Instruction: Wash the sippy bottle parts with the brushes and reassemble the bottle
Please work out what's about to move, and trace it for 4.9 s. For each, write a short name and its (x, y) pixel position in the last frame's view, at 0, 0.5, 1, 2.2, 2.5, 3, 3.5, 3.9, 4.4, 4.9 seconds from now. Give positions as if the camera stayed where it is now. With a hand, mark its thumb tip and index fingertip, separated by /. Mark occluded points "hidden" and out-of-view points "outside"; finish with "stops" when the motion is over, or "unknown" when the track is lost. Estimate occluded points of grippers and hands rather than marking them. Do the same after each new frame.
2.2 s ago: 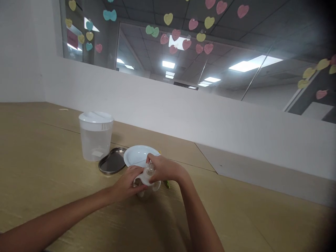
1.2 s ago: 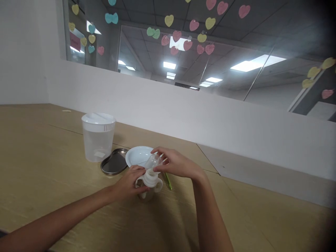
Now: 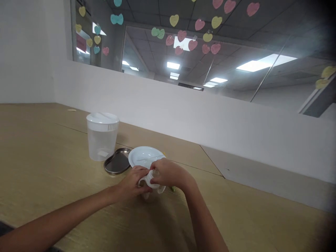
white screw collar ring: (152, 176) (154, 177) (155, 175) (155, 149) (156, 148) (157, 159) (161, 158) (142, 163) stops
clear silicone nipple: hidden (156, 172) (157, 169) (159, 146) (160, 145) (161, 155) (165, 156) (145, 159) stops
clear straw with white weight: hidden hidden hidden (151, 164) (145, 157) (147, 162) (147, 165) hidden hidden hidden
left hand: (152, 190)/(155, 174) (152, 189)/(154, 170) (151, 188)/(154, 169) (145, 174)/(151, 164) (141, 163)/(147, 159) (144, 165)/(147, 163) (142, 166)/(145, 169) (144, 168)/(145, 155) stops
right hand: (152, 178)/(153, 174) (154, 184)/(145, 176) (162, 167)/(156, 167) (161, 142)/(161, 142) (164, 141)/(163, 141) (164, 154)/(163, 154) (167, 153)/(167, 154) (144, 156)/(146, 156) (144, 164)/(143, 160) (146, 160)/(144, 159)

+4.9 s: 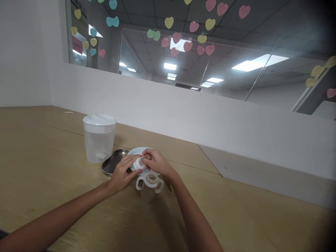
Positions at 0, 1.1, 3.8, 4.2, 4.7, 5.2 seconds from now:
clear silicone nipple: (143, 160) (147, 167) hidden hidden hidden hidden
clear pitcher with white lid: (99, 139) (99, 139) (130, 136) stops
left hand: (141, 170)/(142, 157) (141, 167)/(141, 167) (120, 113)/(121, 116) (122, 116)/(121, 117) stops
right hand: (144, 161)/(141, 159) (149, 169)/(147, 167) unknown

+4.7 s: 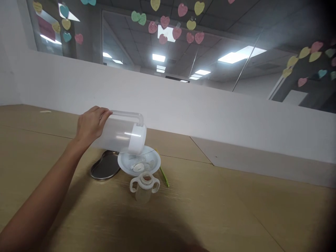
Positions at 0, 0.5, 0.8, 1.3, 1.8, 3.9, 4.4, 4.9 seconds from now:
clear pitcher with white lid: (120, 134) (120, 132) (119, 133) (110, 131) (126, 145) hidden (85, 139) (82, 140)
left hand: (110, 112)/(110, 113) (109, 111)/(109, 113) (109, 112)/(110, 114) (94, 111)/(96, 117) (110, 111)/(113, 119) unknown

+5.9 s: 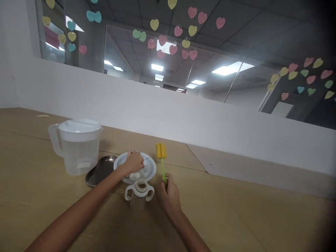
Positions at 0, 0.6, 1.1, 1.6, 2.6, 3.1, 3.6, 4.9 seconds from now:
clear straw with white weight: hidden (144, 146) (146, 149) (145, 148) (141, 141) (110, 152) hidden hidden
yellow sponge brush with green handle: (163, 164) (158, 164) (156, 166) (156, 165) (152, 167) (151, 167) (153, 165) (160, 166)
left hand: (143, 164)/(141, 166) (145, 144)/(148, 142) (147, 149)/(149, 151) (145, 145)/(147, 147) (144, 143)/(137, 140) (109, 152)/(110, 147) (119, 158)/(118, 157) (149, 146)/(154, 137)
right hand: (164, 181)/(161, 177) (161, 186)/(158, 181) (161, 183)/(157, 183) (161, 182)/(157, 182) (160, 186)/(157, 179) (161, 184)/(157, 180) (162, 183)/(158, 178) (165, 181)/(161, 179)

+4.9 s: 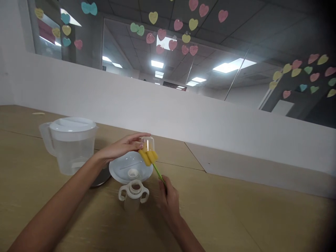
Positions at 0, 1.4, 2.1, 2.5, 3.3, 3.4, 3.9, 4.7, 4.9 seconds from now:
clear dome cap: (148, 144) (102, 163) (104, 165) stops
white screw collar ring: (133, 173) (133, 173) (133, 173) (133, 173) (133, 173) (133, 173) (133, 173) (140, 142) (141, 147)
clear silicone nipple: hidden hidden hidden (139, 173) (104, 157) (104, 160) hidden hidden hidden
yellow sponge brush with green handle: (155, 167) (163, 159) (158, 161) (157, 162) (154, 163) (155, 164) (157, 163) (155, 163) (152, 165)
left hand: (144, 146)/(150, 136) (103, 164)/(108, 158) (115, 159)/(121, 149) (138, 175)/(142, 175) (107, 156)/(108, 152) (105, 161)/(107, 156) (118, 160)/(120, 157) (143, 146)/(142, 138) (144, 149)/(145, 140)
right hand: (161, 182)/(157, 180) (167, 175)/(165, 170) (164, 176)/(160, 173) (163, 177)/(159, 174) (160, 180)/(156, 179) (160, 180)/(156, 179) (161, 180)/(158, 178) (161, 181)/(158, 178) (160, 187)/(158, 179)

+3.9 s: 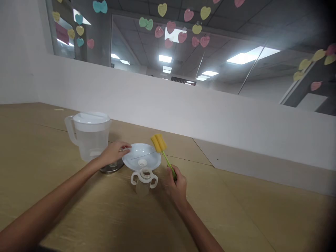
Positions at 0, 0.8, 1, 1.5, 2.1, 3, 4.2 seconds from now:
clear sippy bottle with white handles: (144, 182) (144, 182) (144, 182) (144, 182) (144, 182) (143, 183) (145, 153)
white screw collar ring: (142, 162) (151, 133) (151, 138) (142, 141) (113, 160) (112, 162) (112, 162)
yellow sponge brush with green handle: (165, 155) (163, 155) (161, 157) (162, 154) (165, 153) (168, 155) (157, 164)
left hand: (130, 150)/(131, 148) (153, 137)/(152, 131) (154, 141)/(155, 133) (139, 145)/(146, 123) (117, 158)/(116, 156) (147, 187)/(151, 173) (146, 154)/(154, 152)
right hand: (169, 169)/(166, 169) (169, 171)/(167, 169) (168, 175)/(166, 169) (168, 170)/(166, 166) (171, 167)/(168, 166) (172, 166)/(169, 167) (165, 176)/(162, 172)

